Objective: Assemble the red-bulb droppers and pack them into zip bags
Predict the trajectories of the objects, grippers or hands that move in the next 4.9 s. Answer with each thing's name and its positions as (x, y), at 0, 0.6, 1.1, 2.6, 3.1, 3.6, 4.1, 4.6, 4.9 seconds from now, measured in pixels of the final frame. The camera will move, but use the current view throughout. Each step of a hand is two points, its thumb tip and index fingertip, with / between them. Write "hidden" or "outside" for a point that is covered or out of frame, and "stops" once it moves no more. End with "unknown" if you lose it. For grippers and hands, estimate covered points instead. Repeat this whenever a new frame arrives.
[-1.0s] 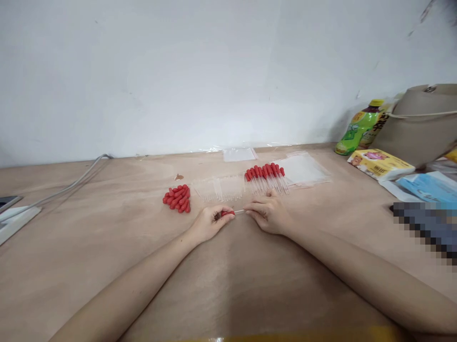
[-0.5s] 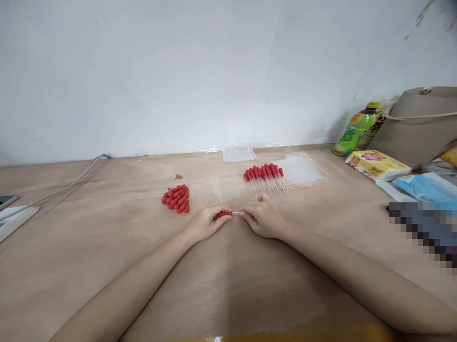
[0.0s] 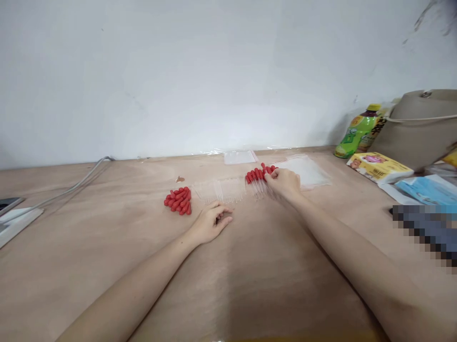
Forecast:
red rubber bulb: hidden hidden hidden (193, 187) (226, 201) (227, 205) (229, 216) stops
clear glass dropper tube: hidden hidden (244, 182) (243, 201) (242, 202) (242, 206) (242, 214) stops
left hand: (230, 218)/(233, 214) (231, 218)/(234, 215) (189, 187)/(189, 182) (199, 186)/(202, 185) (226, 203)/(228, 202) (230, 209)/(232, 208) (233, 215)/(235, 218) (234, 219)/(236, 219) (234, 221)/(236, 221)
right hand: (268, 174)/(271, 182) (244, 184)/(246, 186) (247, 183)/(248, 185) (255, 205)/(250, 204) (253, 207)/(249, 207) (250, 211)/(247, 211) (252, 215)/(247, 216) (252, 213)/(247, 214) (248, 215)/(248, 219)

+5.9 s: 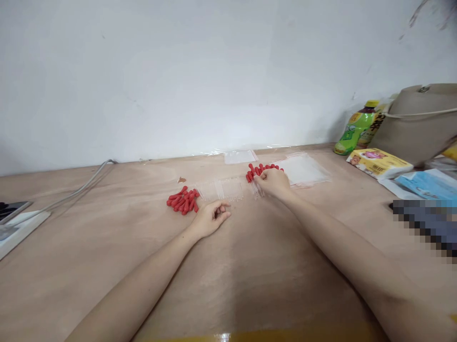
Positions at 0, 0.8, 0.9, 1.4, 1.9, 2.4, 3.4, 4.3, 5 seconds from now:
red rubber bulb: hidden hidden hidden (173, 196) (220, 206) (225, 207) (229, 217) (232, 195) (254, 174)
clear glass dropper tube: hidden hidden hidden (244, 180) (249, 196) (241, 207) (242, 214) (244, 201) (258, 187)
left hand: (230, 213)/(231, 206) (228, 210)/(229, 208) (218, 199)/(218, 197) (190, 188)/(182, 190) (219, 201)/(221, 196) (228, 210)/(223, 207) (232, 219)/(234, 218) (227, 213)/(226, 199) (228, 215)/(230, 211)
right hand: (257, 178)/(262, 187) (241, 185)/(245, 188) (241, 186)/(243, 189) (247, 181)/(249, 184) (256, 201)/(253, 201) (250, 212)/(248, 213) (250, 212)/(248, 216) (250, 202)/(250, 207) (255, 179)/(260, 187)

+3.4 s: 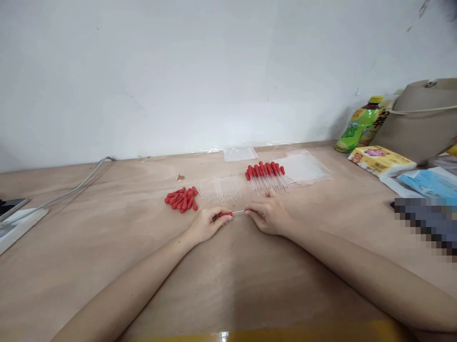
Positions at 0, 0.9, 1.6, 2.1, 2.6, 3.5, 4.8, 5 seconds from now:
red rubber bulb: (227, 215) (230, 192) (253, 172) hidden hidden hidden hidden hidden
clear glass dropper tube: (241, 212) (243, 199) (257, 185) hidden hidden hidden hidden hidden
red rubber bulb: hidden hidden hidden hidden (187, 192) (219, 203) (224, 212) (223, 213)
clear glass dropper tube: hidden hidden hidden hidden (242, 178) (239, 202) (239, 211) (238, 212)
left hand: (231, 217)/(232, 216) (225, 211)/(225, 197) (226, 213)/(229, 209) (220, 205)/(221, 203) (194, 190)/(188, 194) (225, 206)/(220, 203) (230, 216)/(231, 214) (231, 217)/(231, 214)
right hand: (248, 211)/(246, 214) (248, 200)/(248, 205) (254, 177)/(259, 185) (240, 185)/(243, 187) (244, 179)/(248, 185) (246, 206)/(245, 206) (245, 210)/(243, 214) (242, 211)/(243, 216)

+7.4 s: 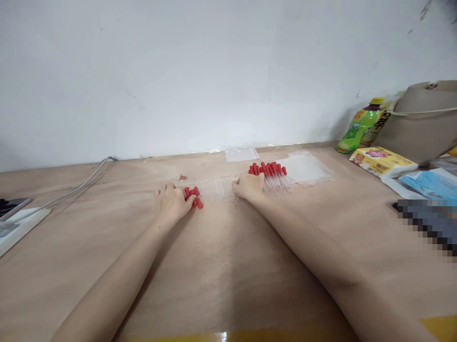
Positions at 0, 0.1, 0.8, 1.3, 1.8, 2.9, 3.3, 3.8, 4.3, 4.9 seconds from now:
red rubber bulb: (186, 194) (187, 193) (224, 215) (226, 209) (229, 217) (241, 181) (246, 174) (242, 175) stops
clear glass dropper tube: hidden (236, 185) (249, 199) (241, 210) (242, 216) (250, 191) (247, 188) stops
red rubber bulb: hidden hidden hidden hidden hidden hidden hidden hidden (195, 196) (227, 201)
clear glass dropper tube: hidden hidden hidden hidden hidden hidden hidden hidden (246, 178) (247, 200)
left hand: (196, 195)/(184, 200) (195, 193)/(185, 199) (231, 218)/(229, 216) (231, 212)/(232, 211) (234, 219)/(236, 219) (226, 212)/(226, 200) (226, 212)/(228, 207) (209, 201)/(204, 195) (207, 206)/(197, 204) (227, 205)/(225, 201)
right hand: (236, 181)/(240, 187) (237, 180)/(241, 186) (258, 203)/(253, 202) (250, 214)/(245, 213) (250, 214)/(245, 216) (252, 193)/(252, 198) (247, 180)/(251, 185) (247, 181)/(251, 186) (249, 181)/(252, 187) (256, 206)/(250, 202)

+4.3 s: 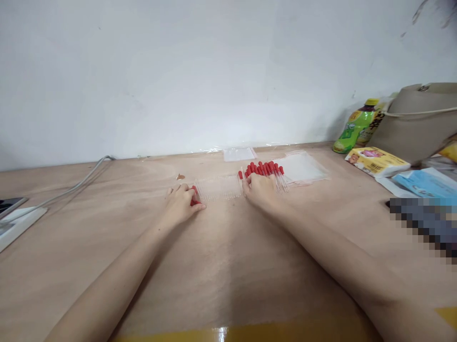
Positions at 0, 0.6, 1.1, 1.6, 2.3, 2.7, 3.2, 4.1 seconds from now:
red rubber bulb: (193, 196) (225, 201) (226, 203) (219, 206) (222, 202) (223, 207) (225, 217) (223, 215)
clear glass dropper tube: (243, 178) (244, 199) (242, 202) (237, 208) (237, 205) (237, 208) (239, 214) (235, 214)
left hand: (205, 205)/(195, 204) (224, 204)/(223, 200) (228, 206)/(227, 202) (226, 204)/(226, 203) (226, 202)/(227, 199) (230, 211)/(229, 207) (232, 220)/(234, 218) (231, 217)/(232, 215)
right hand: (246, 181)/(249, 186) (253, 205)/(247, 202) (249, 208)/(244, 206) (247, 212)/(243, 209) (246, 210)/(241, 207) (246, 212)/(239, 210) (247, 212)/(241, 212) (240, 214)/(240, 220)

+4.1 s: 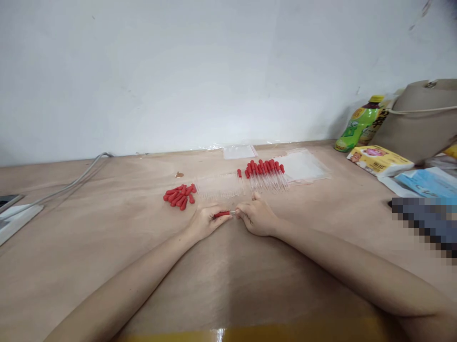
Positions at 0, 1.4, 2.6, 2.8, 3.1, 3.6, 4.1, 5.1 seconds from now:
red rubber bulb: (223, 214) (244, 171) (244, 171) (244, 171) (244, 171) (244, 171) (244, 171) hidden
red rubber bulb: hidden hidden (217, 194) (227, 205) (224, 203) (225, 208) (226, 213) (241, 169)
clear glass dropper tube: hidden hidden (253, 193) (246, 196) (240, 202) (239, 208) (239, 212) hidden
left hand: (231, 216)/(232, 214) (224, 211)/(225, 209) (215, 196)/(217, 194) (227, 207)/(231, 203) (226, 206)/(229, 204) (228, 210)/(231, 210) (231, 215)/(233, 214) (193, 189)/(187, 187)
right hand: (240, 212)/(240, 219) (239, 183)/(242, 184) (256, 196)/(253, 194) (255, 201)/(247, 198) (250, 207)/(246, 207) (247, 209)/(245, 211) (245, 211)/(245, 216) (243, 176)/(248, 181)

